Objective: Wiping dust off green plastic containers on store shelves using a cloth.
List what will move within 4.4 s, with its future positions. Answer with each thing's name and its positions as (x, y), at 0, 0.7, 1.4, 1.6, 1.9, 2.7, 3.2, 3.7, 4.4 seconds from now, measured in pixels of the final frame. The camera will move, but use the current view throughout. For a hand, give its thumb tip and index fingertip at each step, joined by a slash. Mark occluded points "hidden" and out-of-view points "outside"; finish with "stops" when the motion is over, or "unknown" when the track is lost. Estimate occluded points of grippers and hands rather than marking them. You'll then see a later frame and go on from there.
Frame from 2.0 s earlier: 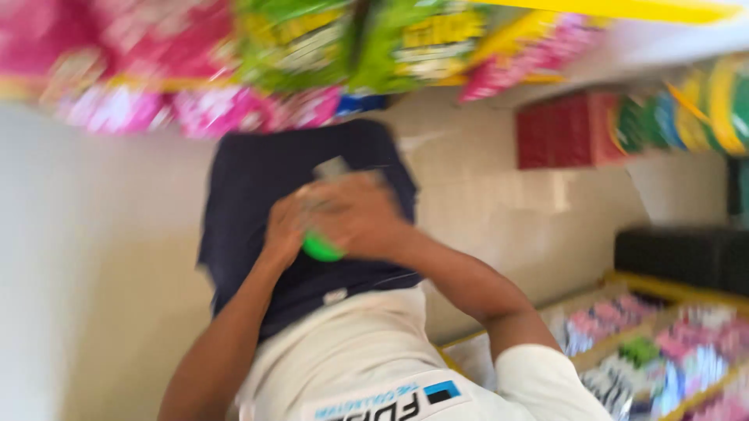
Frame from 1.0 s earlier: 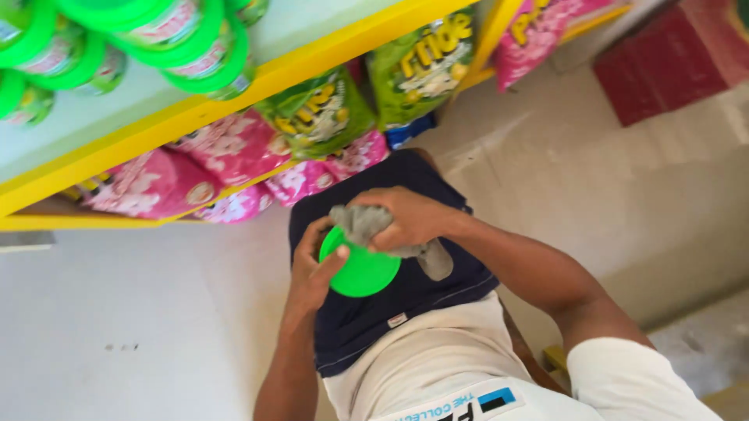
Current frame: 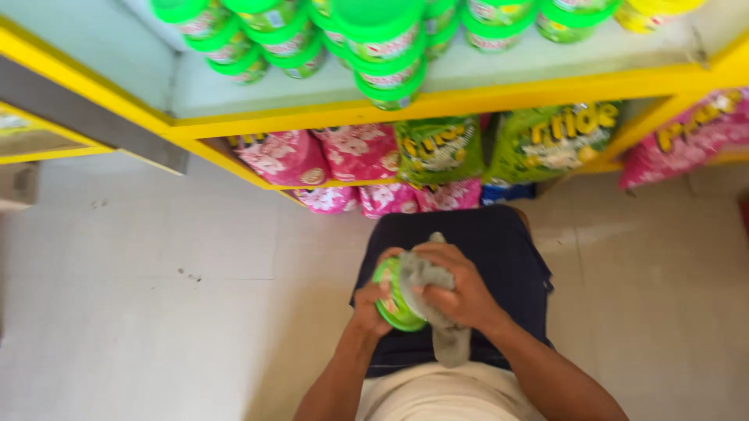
green lidded Smart tub: (398, 294) (210, 161) (184, 56) (171, 56) (173, 62) (182, 52) (182, 52) (182, 52) hidden
green lidded Smart tub: (379, 26) (379, 26) (379, 26) (379, 26) (379, 26) (379, 26) (369, 14) (330, 42) (423, 236)
gray cleaning cloth: (431, 292) (445, 274) (444, 267) (442, 264) (444, 258) (439, 266) (442, 271) (449, 272) (474, 255)
left hand: (388, 284)/(396, 248) (201, 185)/(217, 167) (208, 91)/(211, 71) (208, 97)/(206, 74) (224, 97)/(194, 102) (224, 93)/(207, 86) (397, 61)/(313, 10) (336, 85)/(309, 37) (379, 238)/(409, 202)
right hand: (414, 292)/(414, 258) (444, 241)/(440, 236) (444, 240)/(443, 237) (442, 240)/(441, 236) (440, 238)/(439, 235) (435, 237)/(432, 235) (438, 240)/(433, 237) (447, 241)/(447, 232) (491, 241)/(476, 231)

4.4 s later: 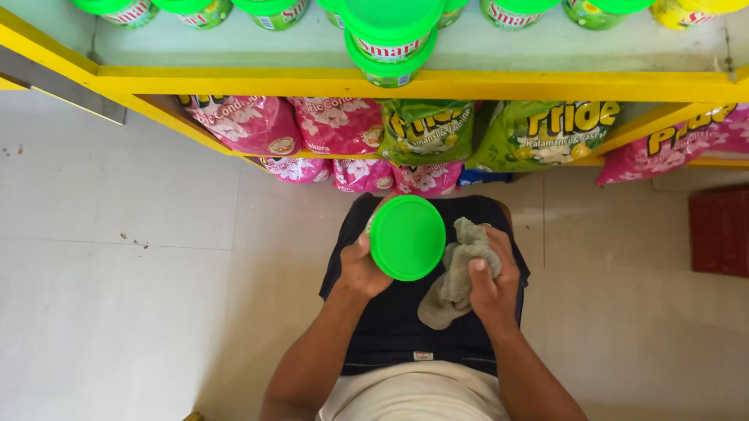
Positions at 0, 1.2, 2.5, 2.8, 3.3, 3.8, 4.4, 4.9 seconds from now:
green lidded Smart tub: (405, 237) (420, 277) (418, 257) (421, 271) (408, 270) (392, 278) (387, 274) (375, 249)
gray cleaning cloth: (459, 269) (456, 252) (460, 269) (453, 264) (449, 260) (413, 255) (415, 260) (397, 298)
left hand: (358, 239)/(393, 199) (406, 276)/(434, 235) (410, 272)/(413, 213) (410, 280)/(419, 229) (395, 282)/(407, 228) (379, 280)/(387, 231) (381, 299)/(363, 241) (351, 259)/(343, 223)
right hand: (479, 258)/(462, 242) (441, 270)/(431, 254) (447, 266)/(453, 262) (439, 266)/(438, 260) (443, 258)/(445, 251) (401, 269)/(404, 233) (406, 280)/(408, 246) (396, 284)/(411, 238)

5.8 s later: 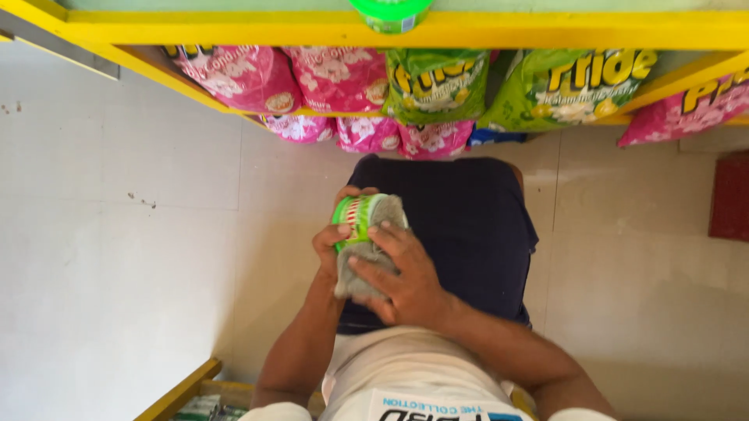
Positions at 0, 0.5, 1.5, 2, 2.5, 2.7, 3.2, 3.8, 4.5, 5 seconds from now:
green lidded Smart tub: (363, 222) (351, 224) (354, 230) (334, 182) (333, 250) (249, 163) outside outside outside outside
gray cleaning cloth: (369, 255) (392, 263) (395, 212) (386, 198) (380, 199) (352, 234) (394, 227) (396, 223) (398, 228) (406, 227)
left hand: (346, 232)/(355, 194) (337, 235)/(332, 189) (376, 271)/(351, 199) (342, 213)/(316, 166) (333, 252)/(332, 203) (259, 184)/(236, 144) outside outside (283, 9)/outside outside
right hand: (358, 291)/(357, 252) (402, 206)/(379, 206) (397, 257)/(377, 190) (383, 213)/(392, 142) (378, 223)/(354, 171) (355, 245)/(343, 197) (395, 205)/(388, 178) (400, 204)/(394, 180) (399, 207)/(395, 183) (410, 208)/(404, 180)

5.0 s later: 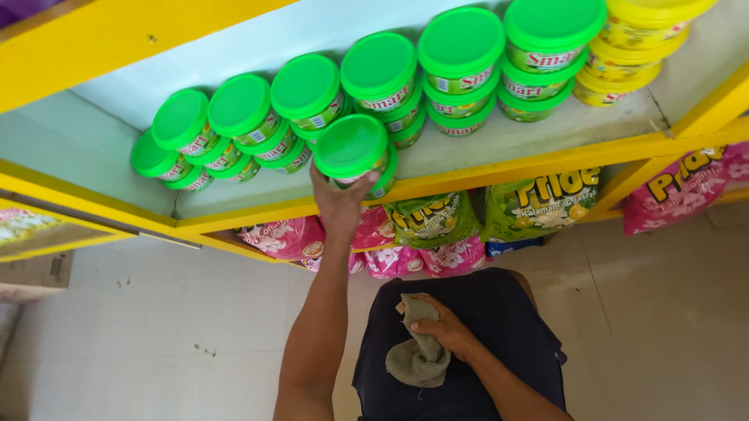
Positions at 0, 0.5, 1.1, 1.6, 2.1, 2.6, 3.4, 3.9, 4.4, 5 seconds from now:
green lidded Smart tub: (352, 150) (326, 284) (355, 340) (384, 387) (339, 361) (384, 392) (346, 370) (340, 365) (344, 370) (361, 399)
gray cleaning cloth: (418, 347) (429, 333) (421, 344) (398, 342) (417, 335) (393, 337) (400, 364) (414, 362) (404, 370) (415, 343)
left hand: (375, 176)/(328, 150) (296, 292)/(325, 254) (347, 357)/(362, 296) (389, 381)/(410, 340) (347, 374)/(358, 308) (377, 371)/(399, 343) (351, 366)/(360, 324) (327, 354)/(362, 327) (355, 358)/(363, 333) (386, 412)/(378, 348)
right hand: (417, 327)/(411, 300) (438, 288)/(438, 283) (418, 359)/(426, 323) (393, 379)/(387, 345) (409, 345)/(413, 312) (392, 362)/(384, 332) (388, 390)/(403, 336) (408, 385)/(418, 343) (393, 396)/(402, 379) (397, 337)/(397, 318)

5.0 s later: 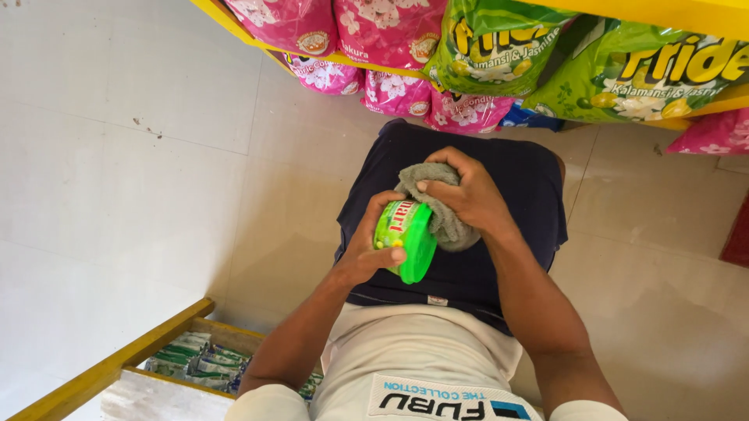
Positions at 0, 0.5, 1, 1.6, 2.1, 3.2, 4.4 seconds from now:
green lidded Smart tub: (406, 237) (386, 237) (386, 223) (386, 215) (396, 238) (403, 221) (396, 229)
gray cleaning cloth: (439, 201) (407, 214) (416, 190) (433, 194) (428, 215) (464, 201) (437, 195)
left hand: (399, 257)/(396, 196) (382, 237)/(383, 190) (361, 245)/(366, 183) (370, 213)/(366, 177) (390, 255)/(383, 203) (389, 236)/(391, 186) (390, 235)/(389, 197)
right hand: (421, 190)/(425, 170) (401, 220)/(397, 181) (430, 201)/(424, 159) (425, 216)/(427, 178) (431, 256)/(425, 192) (471, 216)/(458, 204) (431, 221)/(431, 181)

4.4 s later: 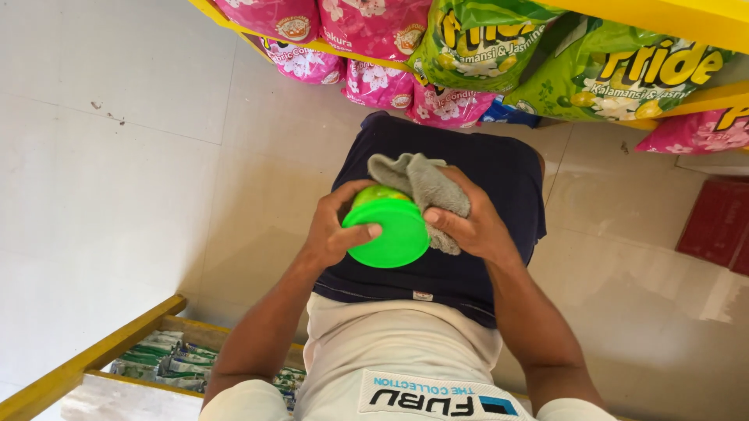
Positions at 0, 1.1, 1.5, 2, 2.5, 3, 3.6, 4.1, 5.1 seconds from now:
green lidded Smart tub: (385, 226) (368, 189) (383, 247) (364, 236) (366, 194) (478, 224) (511, 238) (474, 208) (448, 258)
gray cleaning cloth: (427, 191) (451, 201) (425, 178) (403, 189) (488, 121) (537, 191) (580, 172) (621, 178) (579, 259)
left hand: (379, 233)/(377, 192) (341, 186)/(356, 174) (351, 238)/(380, 200) (330, 230)/(372, 188) (324, 177)/(400, 141) (444, 217)/(506, 183) (483, 230)/(544, 196) (457, 196)/(497, 165) (433, 229)/(460, 237)
right hand: (421, 218)/(421, 176) (464, 211)/(454, 181) (439, 194)/(448, 158) (431, 211)/(441, 152) (529, 147)/(545, 127) (543, 207)/(519, 171) (567, 182)/(559, 176) (672, 139)/(669, 172) (583, 327)/(560, 316)

